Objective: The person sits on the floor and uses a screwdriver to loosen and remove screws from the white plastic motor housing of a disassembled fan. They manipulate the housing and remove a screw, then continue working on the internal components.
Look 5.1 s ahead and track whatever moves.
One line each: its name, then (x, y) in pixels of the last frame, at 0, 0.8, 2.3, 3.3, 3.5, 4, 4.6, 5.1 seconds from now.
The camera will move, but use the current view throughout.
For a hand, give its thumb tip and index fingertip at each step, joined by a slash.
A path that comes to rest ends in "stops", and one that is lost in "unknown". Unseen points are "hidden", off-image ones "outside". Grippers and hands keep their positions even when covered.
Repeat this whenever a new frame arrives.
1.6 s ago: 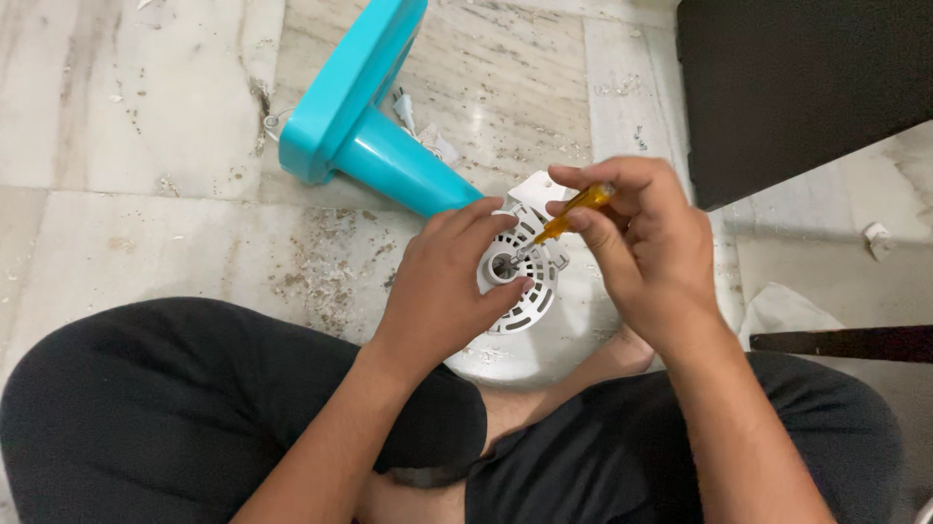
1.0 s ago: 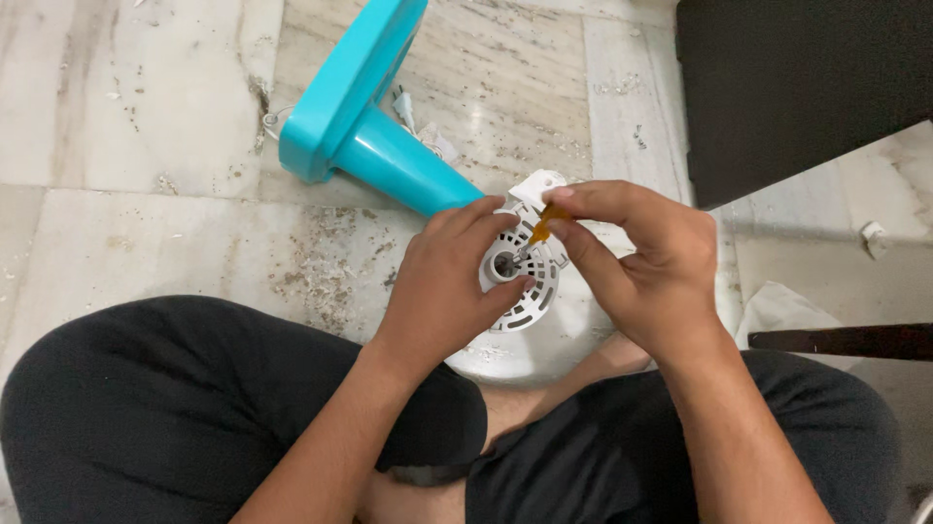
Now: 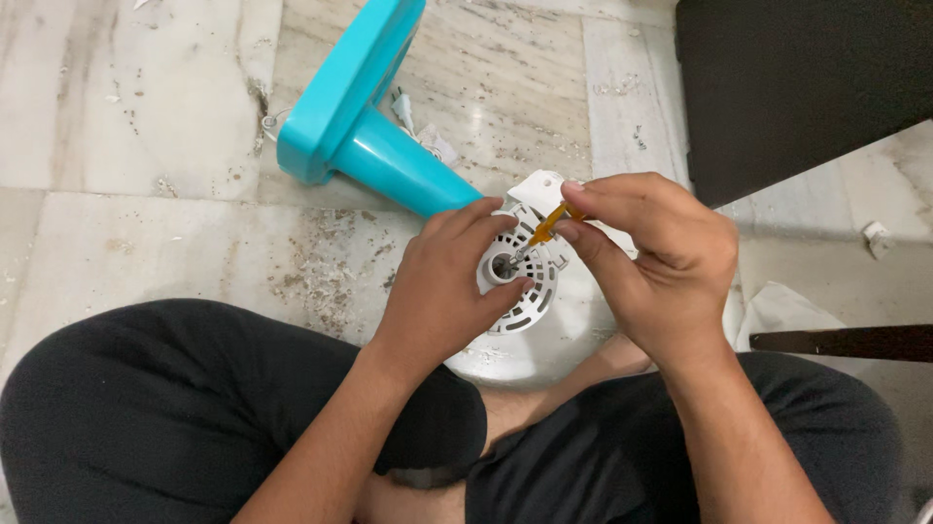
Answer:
yellow-handled screwdriver: (548, 226) (553, 225) (557, 226) (556, 235) (556, 242) stops
left hand: (529, 283)/(510, 221) (532, 285)/(514, 222) (530, 284)/(511, 219) (510, 269)/(503, 252) stops
right hand: (558, 228)/(567, 193) (575, 219)/(579, 186) (592, 222)/(594, 187) (582, 232)/(592, 203) (582, 242)/(586, 213) (584, 248)/(594, 219) (601, 248)/(609, 217) (601, 244)/(610, 217)

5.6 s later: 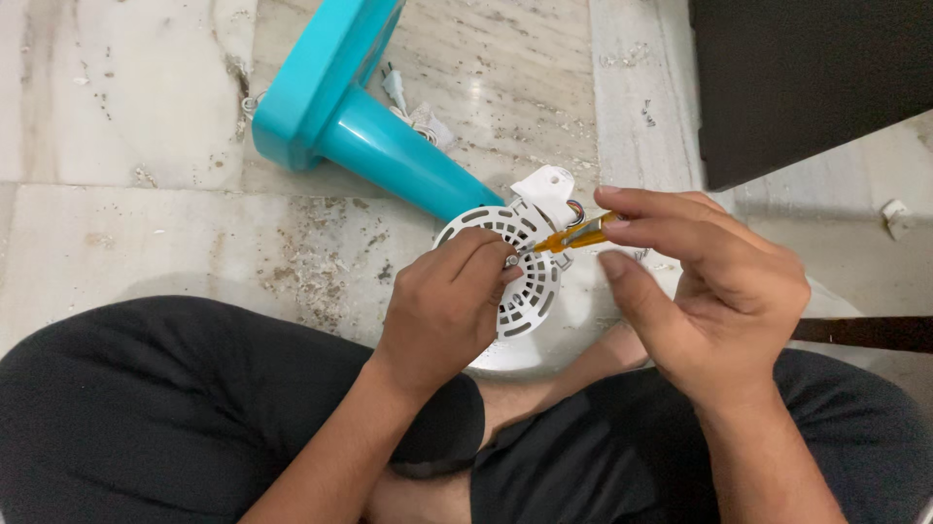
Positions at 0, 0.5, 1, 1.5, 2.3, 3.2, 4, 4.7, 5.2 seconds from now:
right hand: (610, 252)/(621, 230) (613, 244)/(625, 233) (596, 257)/(618, 226) (599, 243)/(616, 223) (618, 238)/(632, 205) (596, 242)/(612, 214) (629, 243)/(627, 222) (518, 265)/(517, 228) (521, 254)/(518, 236)

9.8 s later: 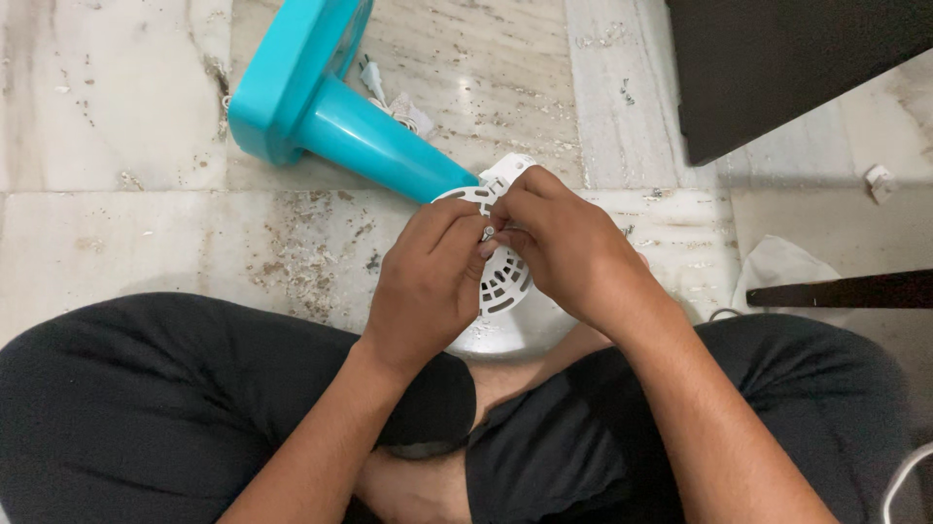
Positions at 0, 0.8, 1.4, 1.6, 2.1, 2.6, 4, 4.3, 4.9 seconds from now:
yellow-handled screwdriver: hidden hidden hidden hidden hidden hidden (773, 250) (755, 256) (773, 246)
small metal screw: hidden hidden hidden hidden hidden hidden (686, 226) (663, 234) (653, 235)
left hand: (491, 240)/(485, 219) (493, 239)/(489, 218) (494, 240)/(490, 220) (494, 240)/(488, 217) (495, 238)/(488, 219) (494, 237)/(490, 221) (621, 211)/(622, 196) (616, 233)/(627, 208) (651, 240)/(658, 225)
right hand: (500, 239)/(495, 220) (498, 237)/(498, 217) (499, 236)/(493, 217) (498, 235)/(494, 219) (508, 232)/(487, 211) (495, 241)/(492, 219) (683, 215)/(679, 221) (668, 228)/(666, 229) (660, 231)/(667, 234)

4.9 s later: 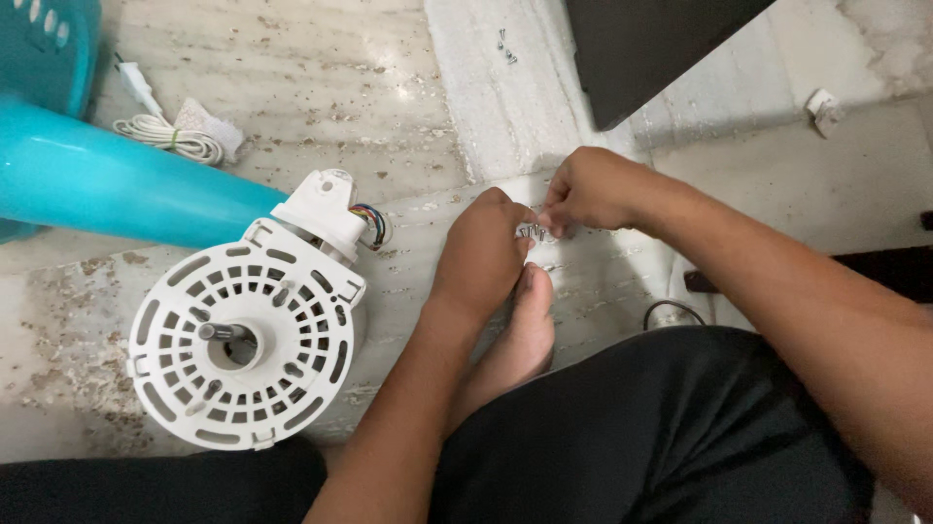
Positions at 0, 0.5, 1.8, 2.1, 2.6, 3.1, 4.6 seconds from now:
yellow-handled screwdriver: (665, 233) (678, 224) (356, 216) (293, 250) (291, 233) (350, 243) (329, 198)
white fan motor housing: (242, 344) (242, 344) (214, 324) (202, 323) (201, 318) (202, 310) (199, 310)
left hand: (529, 243)/(535, 223) (488, 275)/(489, 240) (261, 419)/(126, 263) (245, 415)/(130, 260) (245, 409)/(126, 261) (255, 390)/(112, 249) (255, 393)/(116, 250)
right hand: (547, 224)/(557, 225) (579, 163)/(570, 143) (376, 139)/(384, 108) (290, 176)/(289, 130) (258, 214)/(260, 142) (383, 104)/(386, 213) (335, 217)/(337, 184)

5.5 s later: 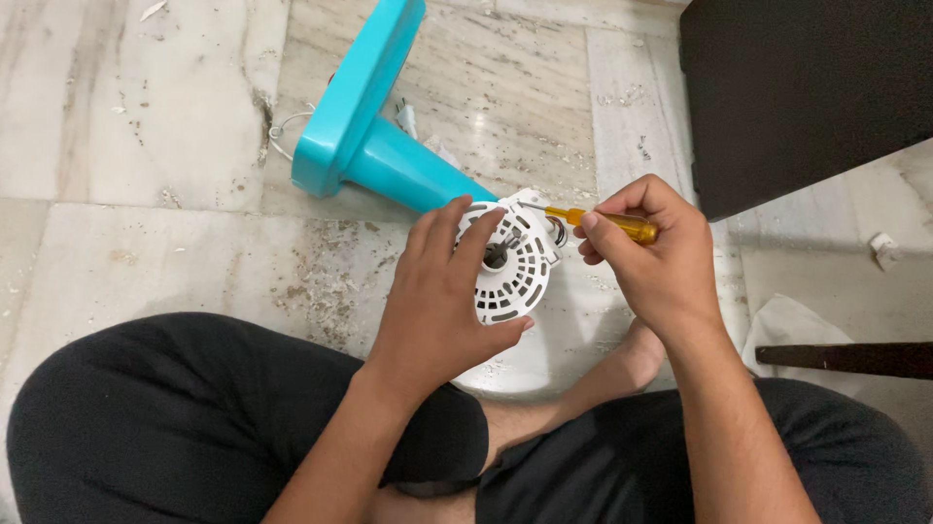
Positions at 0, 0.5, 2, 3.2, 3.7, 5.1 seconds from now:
yellow-handled screwdriver: (586, 218) (587, 220) (605, 213) (579, 215) (563, 218) (542, 217)
white fan motor housing: (499, 261) (507, 270) (504, 274) (497, 263) (494, 248) (481, 244)
left hand: (524, 326)/(497, 209) (517, 334)/(513, 213) (506, 345)/(516, 218) (508, 332)/(499, 210) (522, 313)/(481, 194) (509, 304)/(455, 182)
right hand: (587, 215)/(600, 218) (595, 202)/(600, 214) (624, 190)/(617, 210) (601, 191)/(597, 205) (585, 198)/(567, 210) (556, 208)/(538, 208)

